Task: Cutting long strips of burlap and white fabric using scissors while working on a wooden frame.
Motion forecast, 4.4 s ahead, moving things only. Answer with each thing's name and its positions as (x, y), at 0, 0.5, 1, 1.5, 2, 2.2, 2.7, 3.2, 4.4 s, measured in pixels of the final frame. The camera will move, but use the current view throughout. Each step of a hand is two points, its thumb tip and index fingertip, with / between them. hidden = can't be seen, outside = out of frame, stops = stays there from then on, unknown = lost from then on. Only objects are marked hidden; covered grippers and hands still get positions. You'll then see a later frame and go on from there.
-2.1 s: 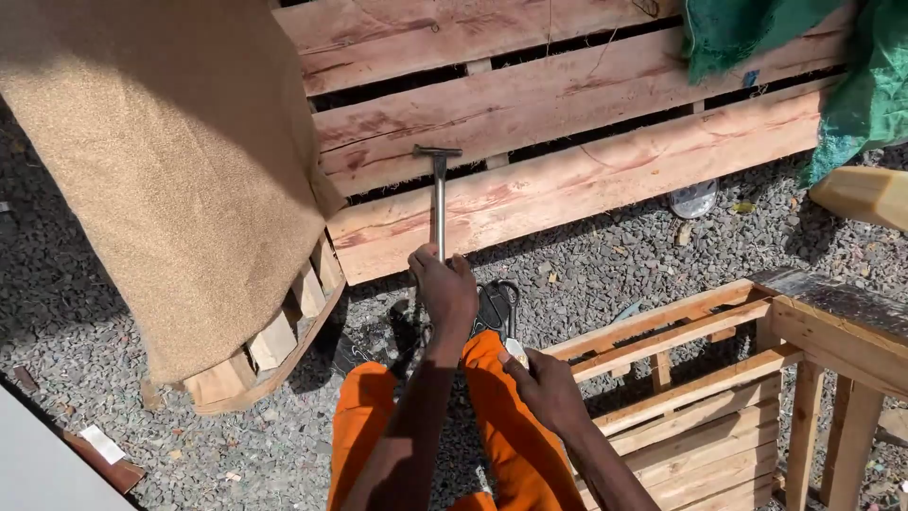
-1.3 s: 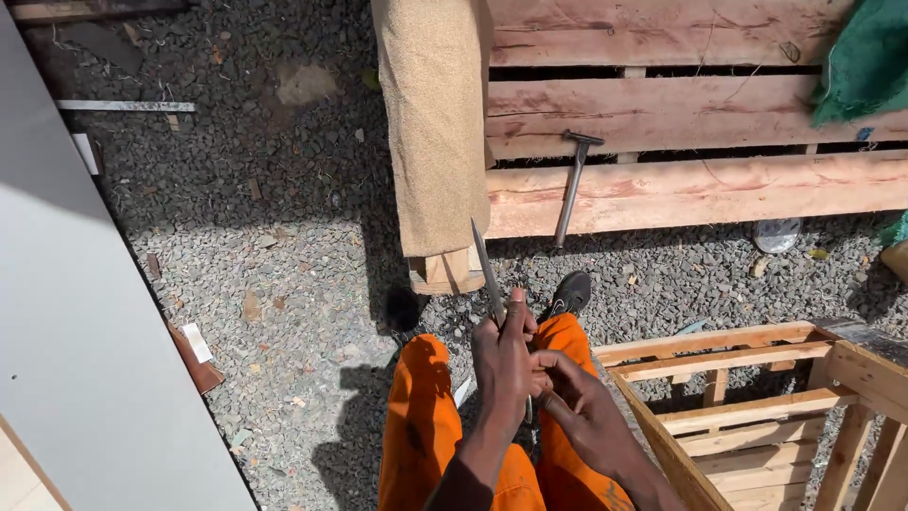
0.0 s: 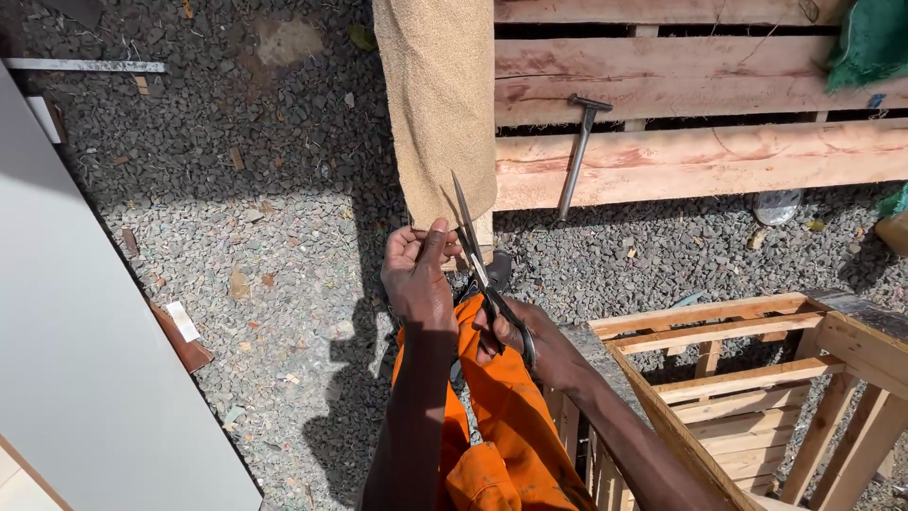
black-handled scissors: (485, 281) (481, 275) (492, 261) (486, 236) (469, 216) (462, 191) (464, 167) (463, 125) (457, 36)
large white-backed burlap sheet: (440, 114) (441, 116) (450, 115) (450, 98) (448, 71) (442, 62) (442, 54) (444, 47) (449, 18)
left hand: (441, 222)/(427, 234) (440, 225)/(420, 226) (443, 233)/(426, 227) (444, 245)/(425, 250) (432, 263)/(406, 267) (430, 275)/(405, 280) (422, 272)/(400, 286) (419, 268)/(408, 286) (395, 284)/(372, 298)
right hand: (501, 317)/(478, 334) (482, 308)/(482, 332) (487, 291)/(503, 326) (476, 267)/(491, 304) (454, 252)/(471, 284) (452, 226)/(469, 260) (448, 203)/(481, 239) (442, 163)/(476, 206) (441, 74)/(453, 126)

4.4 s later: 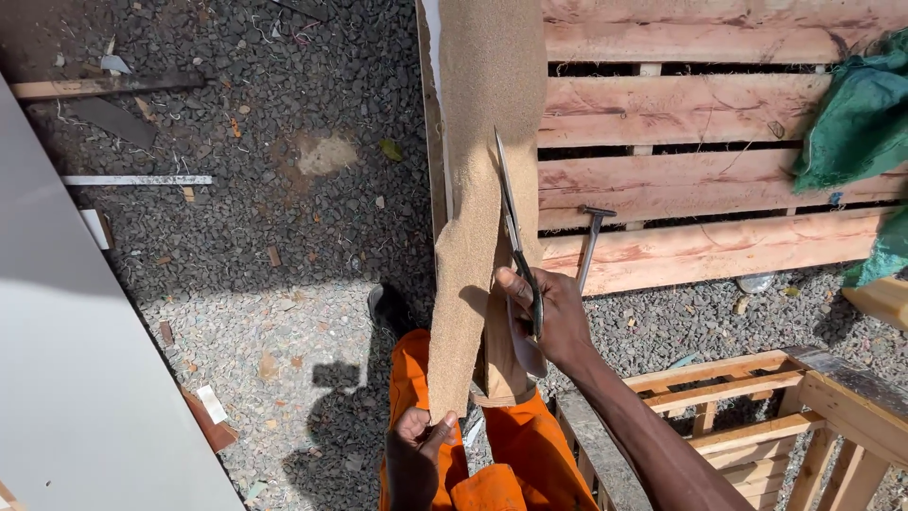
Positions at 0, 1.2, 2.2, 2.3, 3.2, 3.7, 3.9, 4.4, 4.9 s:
black-handled scissors: (516, 244) (498, 166) (505, 170) (502, 168) (490, 95) (489, 61) (481, 30) (469, 9) outside
large white-backed burlap sheet: (490, 185) (486, 130) (485, 65) (489, 74) (484, 42) (486, 12) (489, 15) outside (489, 56)
white-backed burlap strip: (457, 319) (402, 272) (444, 136) (449, 148) (433, 114) (423, 88) (426, 94) (407, 88) (357, 128)
left hand: (451, 416)/(433, 432) (378, 422)/(368, 410) (458, 141)/(441, 112) (440, 169)/(433, 146) (446, 139)/(427, 108) (414, 135)/(420, 95) (412, 150)/(421, 112) (390, 161)/(391, 116) (348, 182)/(359, 159)
right hand: (506, 279)/(512, 309) (483, 180)/(519, 230) (514, 203)/(514, 236) (507, 205)/(509, 236) (482, 122)/(496, 171) (483, 87)/(494, 137) (485, 35)/(482, 124) (470, 20)/(480, 89) outside/(455, 34)

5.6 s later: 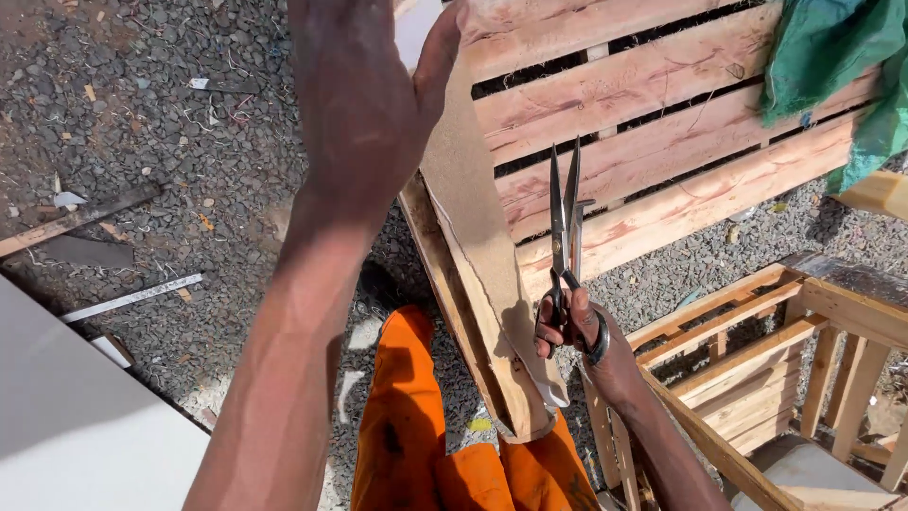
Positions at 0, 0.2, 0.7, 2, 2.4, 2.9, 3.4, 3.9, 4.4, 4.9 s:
black-handled scissors: (566, 263) (601, 312) (588, 356) (599, 418) (574, 436) (555, 435) outside (545, 488) (532, 466) (537, 440)
large white-backed burlap sheet: (471, 202) (477, 199) (506, 283) (506, 311) (469, 310) (491, 335) (502, 365) (500, 389) (499, 374) (500, 351)
right hand: (580, 293)/(544, 326) (593, 346)/(587, 375) (562, 371)/(559, 385) (558, 466)/(565, 462) (521, 471)/(536, 475) (519, 481)/(535, 479) outside outside (537, 491)/outside (537, 467)/(529, 477)

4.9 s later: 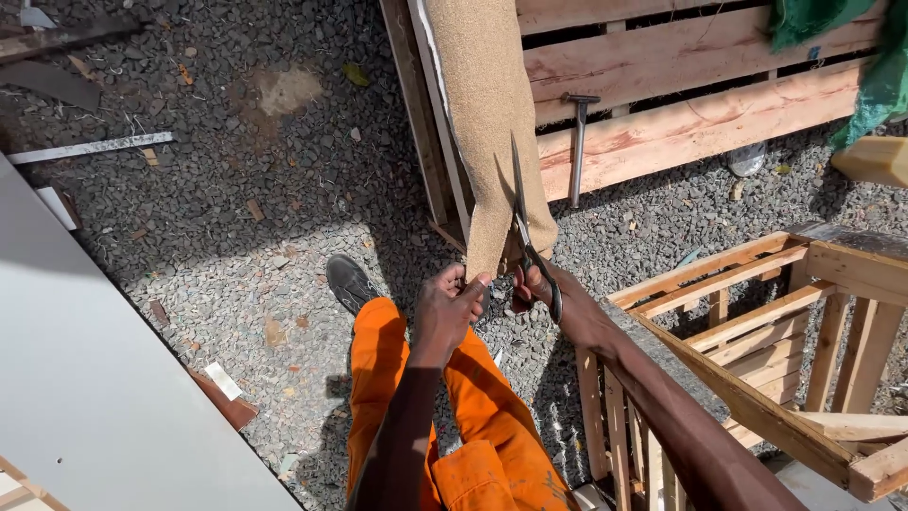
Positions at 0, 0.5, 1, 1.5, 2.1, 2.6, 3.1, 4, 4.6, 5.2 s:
black-handled scissors: (525, 238) (518, 209) (512, 184) (494, 169) (491, 128) (490, 121) (483, 121) (475, 2) outside outside
large white-backed burlap sheet: (490, 121) (488, 112) (490, 100) (488, 78) (475, 65) (476, 15) outside outside outside outside
white-backed burlap strip: (487, 234) (475, 226) (467, 210) (452, 201) (448, 202) (433, 93) (439, 147) (422, 73) (407, 44) (401, 32)
left hand: (486, 275)/(473, 295) (470, 281)/(456, 298) (452, 281)/(435, 297) (434, 282)/(419, 293) (437, 283)/(423, 291) (406, 93)/(393, 93) (452, 73)/(421, 118) (428, 52)/(395, 98) (412, 60)/(377, 99) (397, 80)/(353, 119)
right hand: (524, 265)/(513, 293) (519, 239)/(525, 277) (509, 221)/(523, 260) (484, 196)/(504, 235) (482, 162)/(498, 207) (465, 153)/(487, 197) (474, 150)/(481, 181) (464, 13)/(467, 75) (453, 13)/(483, 63) outside/(464, 42)

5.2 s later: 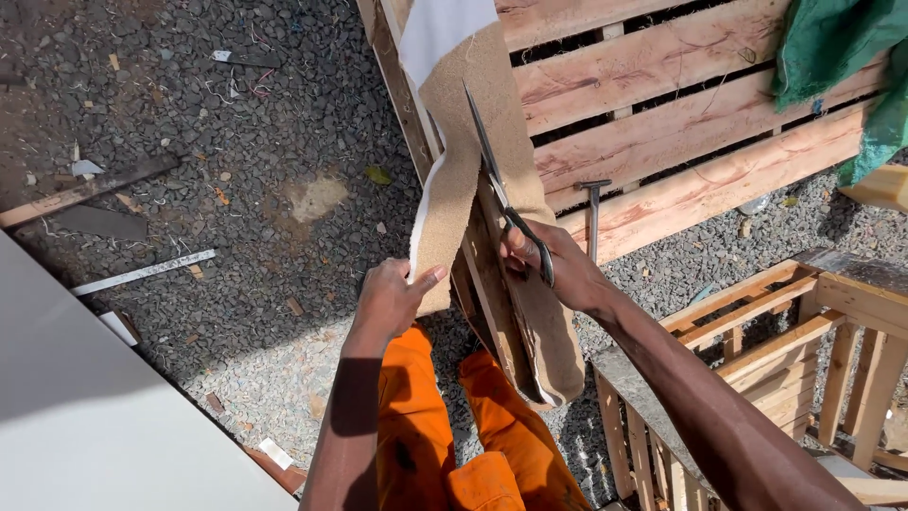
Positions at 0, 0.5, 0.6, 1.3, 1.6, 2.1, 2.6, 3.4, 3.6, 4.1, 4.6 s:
black-handled scissors: (501, 196) (480, 156) (475, 133) (443, 103) (437, 89) (472, 14) (647, 262) (652, 463) (638, 464) (606, 450) (606, 433)
large white-backed burlap sheet: (499, 163) (498, 156) (500, 157) (483, 148) (481, 157) (494, 211) (560, 211) (505, 252) (508, 258) (514, 267) (515, 267)
white-backed burlap strip: (443, 220) (424, 205) (424, 199) (389, 183) (373, 192) (319, 315) hidden hidden hidden hidden hidden
left hand: (443, 269)/(406, 304) (417, 280)/(389, 319) (414, 281)/(390, 320) (377, 280)/(358, 293) (360, 294)/(340, 308) (315, 297)/(300, 309) (506, 43)/(475, 31) (565, 393)/(559, 394) (568, 406)/(564, 408) (565, 411)/(552, 402) (569, 416)/(566, 422)
right hand: (510, 223)/(508, 263) (479, 186)/(483, 230) (478, 156)/(474, 214) (437, 131)/(458, 185) (433, 125)/(468, 167) (480, 2)/(468, 79) (646, 290)/(623, 334) (693, 481)/outside (671, 480)/outside (607, 482)/(636, 508) (610, 470)/(643, 488)

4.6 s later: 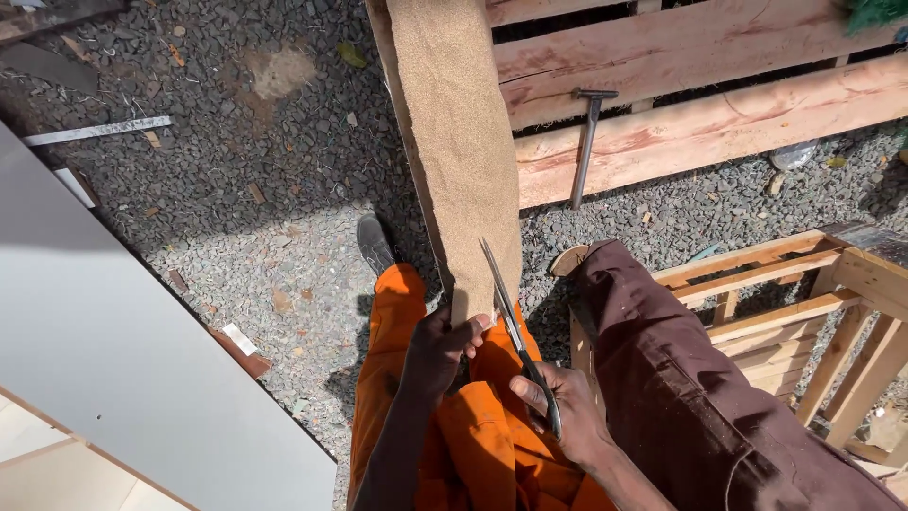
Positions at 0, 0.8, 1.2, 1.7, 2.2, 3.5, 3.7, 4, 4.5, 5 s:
black-handled scissors: (519, 345) (512, 353) (503, 321) (490, 295) (489, 277) (476, 256) (476, 257) (477, 263) (482, 257) (488, 249)
large white-backed burlap sheet: (461, 156) (458, 145) (460, 146) (471, 145) (481, 144) (443, 88) (441, 93) (438, 101) (444, 112) (447, 113)
left hand: (484, 322)/(483, 330) (457, 311)/(476, 291) (459, 337)/(466, 343) (455, 358)/(461, 347) (453, 352)/(462, 358) outside outside/(346, 2) (423, 128)/(388, 124) (458, 179)/(424, 199) (449, 183)/(430, 186)
right hand: (512, 381)/(547, 406) (533, 374)/(519, 415) (503, 356)/(510, 388) (482, 330)/(501, 356) (494, 312)/(472, 311) (476, 295)/(475, 313) (475, 299)/(477, 314) (477, 301)/(473, 312) (482, 291)/(468, 307) (482, 279)/(489, 309)

